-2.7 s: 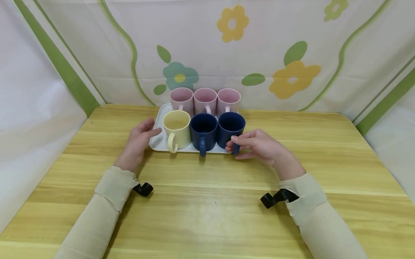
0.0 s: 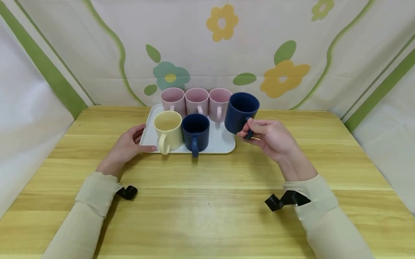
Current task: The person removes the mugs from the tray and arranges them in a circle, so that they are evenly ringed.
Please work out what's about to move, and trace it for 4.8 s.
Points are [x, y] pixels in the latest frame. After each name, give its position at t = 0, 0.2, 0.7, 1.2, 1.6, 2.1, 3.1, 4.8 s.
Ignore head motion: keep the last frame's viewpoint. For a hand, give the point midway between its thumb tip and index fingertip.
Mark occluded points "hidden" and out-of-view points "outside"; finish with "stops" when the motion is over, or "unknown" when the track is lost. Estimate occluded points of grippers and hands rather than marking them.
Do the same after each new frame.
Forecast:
dark blue mug: [241, 113] [246, 111] [258, 107] [267, 107] [271, 108] stops
right hand: [247, 126] [252, 122] [263, 117] [270, 115] [275, 116] [278, 115] [280, 114] [285, 105]

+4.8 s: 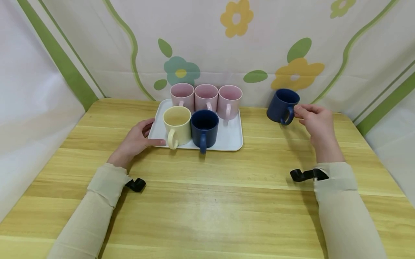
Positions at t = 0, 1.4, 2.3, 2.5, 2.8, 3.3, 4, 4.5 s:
dark blue mug: [204, 129] [204, 129] [204, 128] [204, 128] [206, 129] [205, 128] [219, 116] [237, 105]
right hand: [296, 105] [220, 132] [200, 146] [201, 145] [204, 144] [205, 142] [217, 128] [229, 116]

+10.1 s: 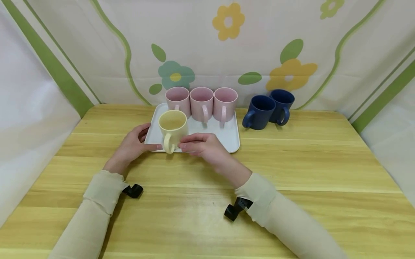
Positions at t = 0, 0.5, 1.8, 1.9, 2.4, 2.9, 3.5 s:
pale yellow mug: [173, 129] [173, 129] [177, 130] [178, 129] [182, 131] [195, 127] [213, 116]
right hand: [179, 143] [169, 146] [175, 142] [178, 140] [185, 141] [201, 137] [226, 128]

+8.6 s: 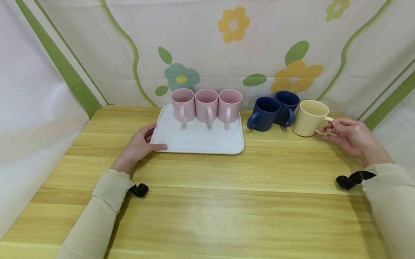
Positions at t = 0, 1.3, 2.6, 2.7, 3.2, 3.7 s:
right hand: [335, 125] [339, 104] [239, 112] [236, 114] [228, 116] [230, 118]

